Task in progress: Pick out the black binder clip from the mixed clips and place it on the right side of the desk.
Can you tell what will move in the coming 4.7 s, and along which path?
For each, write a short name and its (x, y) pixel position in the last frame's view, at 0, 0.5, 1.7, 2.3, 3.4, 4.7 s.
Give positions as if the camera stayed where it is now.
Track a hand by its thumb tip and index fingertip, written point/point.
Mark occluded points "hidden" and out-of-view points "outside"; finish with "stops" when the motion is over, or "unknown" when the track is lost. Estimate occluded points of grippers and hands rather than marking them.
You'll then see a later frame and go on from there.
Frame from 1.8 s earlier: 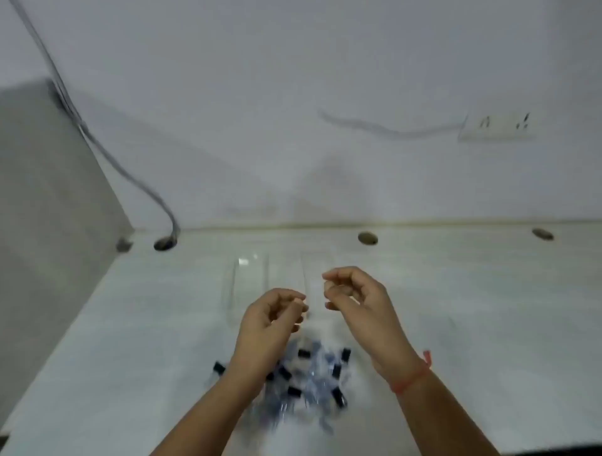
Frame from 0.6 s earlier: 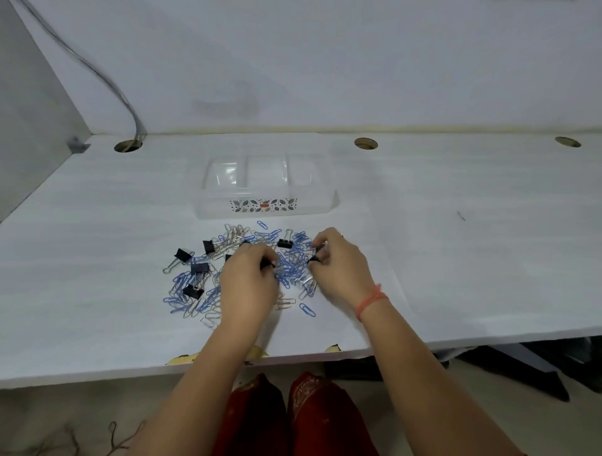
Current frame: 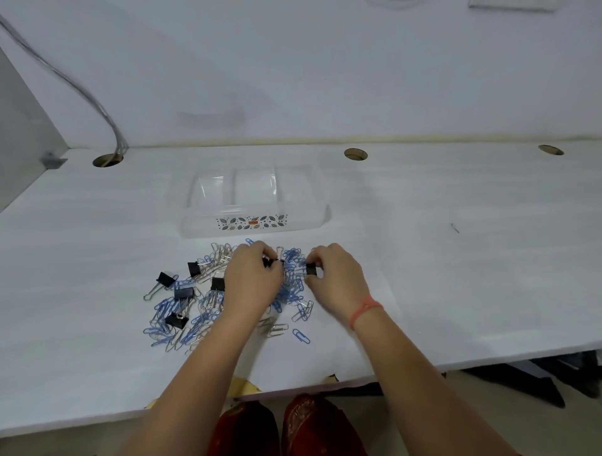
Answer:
bunch of large black binder clips: (311, 269) (333, 257) (222, 284) (242, 276) (385, 299) hidden
left hand: (274, 258)/(276, 258) (273, 257)/(274, 253) (217, 255)/(226, 267) (231, 278)/(214, 269) (347, 288)/(346, 287) (288, 269)/(301, 269)
right hand: (308, 274)/(306, 260) (328, 245)/(313, 243) (275, 247)/(279, 266) (258, 277)/(259, 256) (396, 259)/(381, 283) (337, 278)/(336, 269)

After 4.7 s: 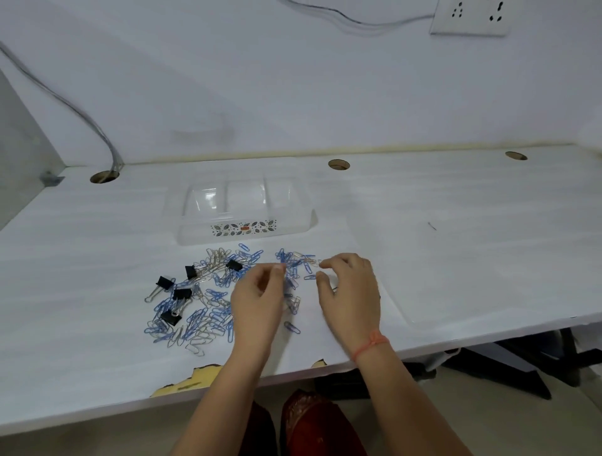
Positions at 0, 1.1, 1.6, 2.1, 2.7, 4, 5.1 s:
bunch of small black binder clips: (181, 292) (181, 292) (158, 313) (154, 310) (209, 268) (211, 270) (87, 300)
left hand: (277, 266)/(288, 266) (158, 275)/(157, 267) (170, 316)/(166, 305) (163, 315)/(163, 296) (119, 280)/(127, 281) (143, 268)/(138, 267) (51, 307)/(73, 293)
right hand: (321, 274)/(320, 266) (237, 262)/(235, 257) (188, 265)/(180, 255) (192, 262)/(199, 250) (215, 238)/(194, 254) (205, 247)/(196, 257) (81, 278)/(72, 278)

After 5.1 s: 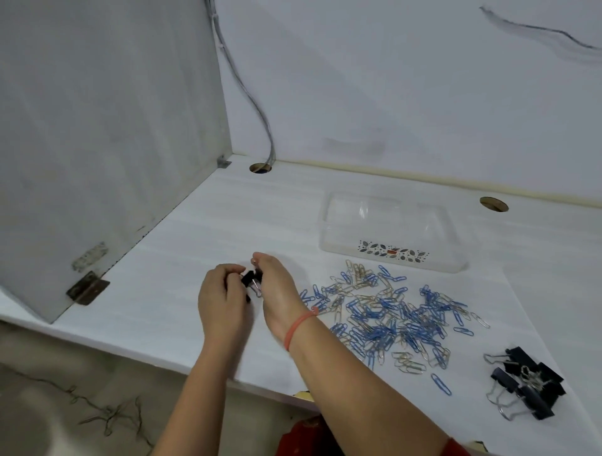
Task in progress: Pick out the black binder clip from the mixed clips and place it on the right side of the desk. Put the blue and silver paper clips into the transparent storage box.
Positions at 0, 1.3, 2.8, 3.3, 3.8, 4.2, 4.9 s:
bunch of small black binder clips: (251, 278) (237, 288) stops
blue and silver paper clips: (388, 318) (388, 318) (404, 321) (395, 320) (385, 317) (381, 319) (385, 332)
left hand: (230, 277)/(245, 270) (319, 346)/(317, 321) (331, 281)/(333, 262) (348, 272)/(351, 266) (354, 270)/(364, 263) (349, 271)/(364, 252) (350, 336)/(337, 282)
right hand: (253, 258)/(246, 256) (435, 387)/(445, 353) (471, 303)/(462, 292) (434, 284)/(425, 276) (398, 275)/(378, 272) (394, 283)/(370, 277) (419, 327)/(411, 290)

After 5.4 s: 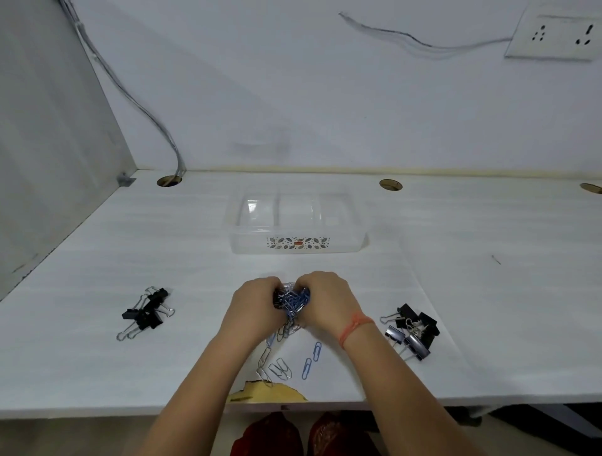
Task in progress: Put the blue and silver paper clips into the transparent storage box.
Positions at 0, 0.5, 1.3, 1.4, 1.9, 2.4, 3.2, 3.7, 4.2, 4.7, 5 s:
blue and silver paper clips: (292, 300) (292, 292) (301, 187) (299, 187) (286, 307) (286, 307) (277, 306) (287, 305) (280, 311) (285, 308) (279, 313)
left hand: (282, 305)/(281, 300) (282, 297)/(289, 289) (290, 194)/(299, 189) (291, 193)/(297, 190) (277, 201)/(290, 197) (210, 383)/(220, 361) (247, 351)/(250, 331) (266, 319)/(272, 292) (261, 346)/(248, 302) (272, 319)/(273, 292) (254, 297)/(259, 289)
right hand: (299, 306)/(292, 292) (301, 297)/(292, 287) (309, 195)/(304, 189) (303, 195)/(302, 190) (320, 200)/(308, 198) (297, 368)/(291, 320) (270, 334)/(272, 326) (301, 314)/(301, 300) (281, 337)/(292, 308) (299, 302)/(282, 283) (295, 292)/(269, 284)

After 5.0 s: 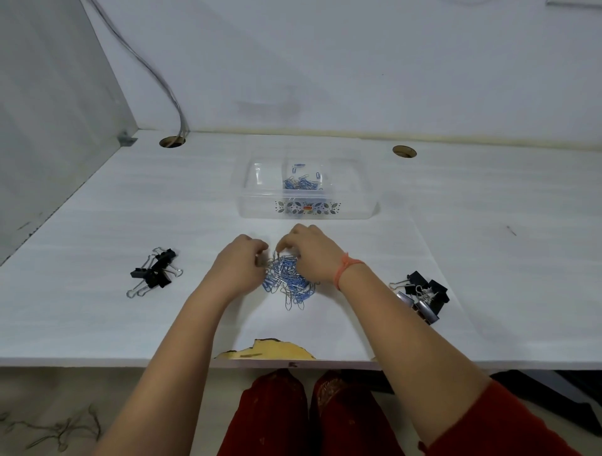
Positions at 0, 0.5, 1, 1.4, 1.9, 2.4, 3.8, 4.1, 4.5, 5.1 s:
blue and silver paper clips: (287, 277) (293, 279) (292, 267) (294, 266) (292, 290) (286, 276) (307, 157) (305, 184) (305, 184) (286, 291)
left hand: (262, 260)/(267, 253) (280, 309)/(269, 267) (278, 274)/(282, 267) (278, 273)/(284, 268) (269, 302)/(270, 262) (281, 295)/(277, 274) (301, 167)/(301, 162) (292, 166)/(298, 165) (259, 239)/(268, 237) (268, 320)/(265, 282)
right hand: (304, 257)/(277, 248) (302, 310)/(300, 259) (294, 275)/(286, 257) (300, 270)/(292, 265) (328, 318)/(322, 265) (290, 296)/(286, 269) (313, 156)/(314, 155) (316, 167)/(312, 165) (304, 240)/(286, 232) (293, 321)/(297, 279)

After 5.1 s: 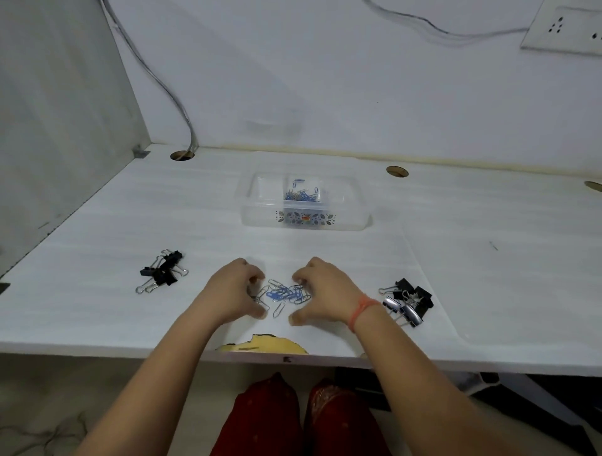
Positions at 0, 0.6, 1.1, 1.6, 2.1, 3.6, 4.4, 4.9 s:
blue and silver paper clips: (283, 294) (279, 290) (279, 285) (280, 283) (266, 277) (266, 275) (307, 194) (307, 194)
left hand: (266, 317)/(264, 283) (269, 298)/(274, 289) (270, 290)/(276, 283) (263, 289)/(265, 280) (260, 281)/(272, 268) (266, 268)/(275, 261) (291, 157)/(302, 170) (315, 165)/(326, 162)
right hand: (289, 320)/(294, 282) (276, 296)/(278, 287) (281, 284)/(285, 279) (295, 282)/(293, 287) (295, 278)/(296, 264) (308, 267)/(300, 260) (316, 162)/(320, 170) (346, 181)/(337, 177)

